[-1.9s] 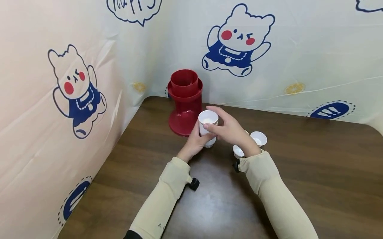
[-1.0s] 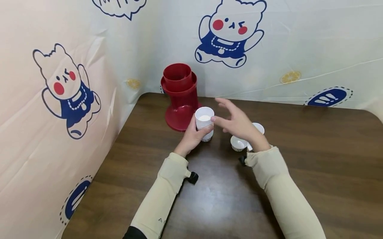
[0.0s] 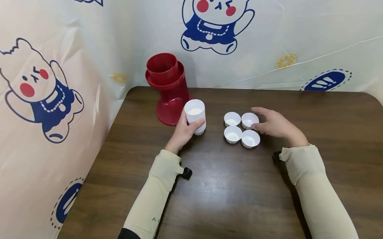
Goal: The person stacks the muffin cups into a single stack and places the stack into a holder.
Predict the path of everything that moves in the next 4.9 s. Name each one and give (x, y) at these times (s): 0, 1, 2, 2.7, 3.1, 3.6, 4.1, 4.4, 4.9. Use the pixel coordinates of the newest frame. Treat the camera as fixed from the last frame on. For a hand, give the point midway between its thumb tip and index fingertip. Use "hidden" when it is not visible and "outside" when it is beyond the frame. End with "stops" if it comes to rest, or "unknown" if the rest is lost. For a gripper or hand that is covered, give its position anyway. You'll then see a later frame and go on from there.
white muffin cup: (250, 121) (254, 119) (253, 112) (237, 106) (218, 101) (199, 100) (197, 100) (191, 104) (191, 107)
right hand: (247, 118) (247, 117) (246, 110) (230, 104) (210, 98) (192, 98) (190, 98) (184, 100) (184, 103)

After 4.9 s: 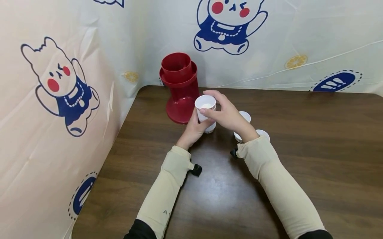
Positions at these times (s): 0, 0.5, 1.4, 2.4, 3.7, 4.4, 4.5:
white muffin cup: (263, 136) (263, 136) (263, 136) (264, 137) (255, 118) (231, 104) (229, 102)
right hand: (197, 101) (199, 105) (250, 113) (256, 138) (245, 115) (222, 102) (219, 100)

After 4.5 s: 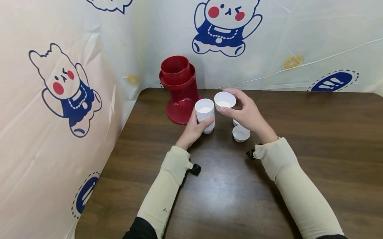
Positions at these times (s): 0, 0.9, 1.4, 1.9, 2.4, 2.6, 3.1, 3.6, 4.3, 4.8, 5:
white muffin cup: (225, 102) (207, 100) (204, 103) (204, 107) hidden hidden hidden hidden hidden hidden hidden
white muffin cup: (237, 122) (237, 122) (237, 122) (237, 122) (237, 122) (237, 122) (237, 122) (244, 116) (250, 112) (249, 111) (247, 110)
right hand: (217, 100) (199, 97) (195, 100) (196, 105) (207, 104) (219, 101) (228, 110) (235, 110) (244, 109) (242, 110) (239, 109)

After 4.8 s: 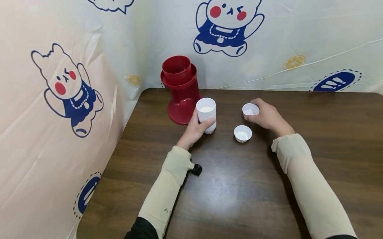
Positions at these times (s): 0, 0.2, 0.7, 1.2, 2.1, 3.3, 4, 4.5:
white muffin cup: (251, 111) (248, 110) (240, 103) (228, 98) (209, 98) (205, 106) hidden hidden
right hand: (243, 110) (241, 109) (231, 103) (218, 98) (199, 98) (197, 103) (234, 126) (236, 132)

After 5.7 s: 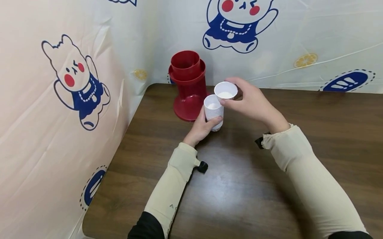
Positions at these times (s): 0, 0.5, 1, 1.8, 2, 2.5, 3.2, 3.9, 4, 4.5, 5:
white muffin cup: (226, 92) (212, 98) (212, 101) (214, 104) (215, 105) (215, 105) (216, 105) hidden hidden hidden hidden
left hand: (212, 108) (211, 108) (212, 107) (211, 108) (212, 108) (213, 109) (213, 110) (212, 110) (213, 111) (209, 114) (210, 118)
right hand: (217, 92) (206, 98) (205, 97) (202, 100) (203, 101) (204, 100) (216, 97) (226, 106) (223, 108) (207, 110) (206, 111)

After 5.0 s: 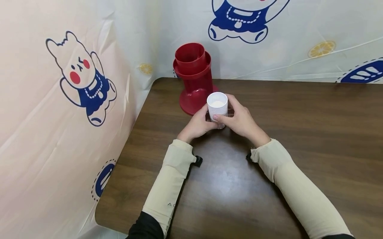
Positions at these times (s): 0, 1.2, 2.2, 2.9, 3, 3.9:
stack of white muffin cups: (218, 110) (200, 31) (185, 33) (188, 41) stops
left hand: (215, 113) (197, 43) (182, 42) (183, 48) stops
right hand: (211, 106) (193, 25) (178, 26) (180, 40) stops

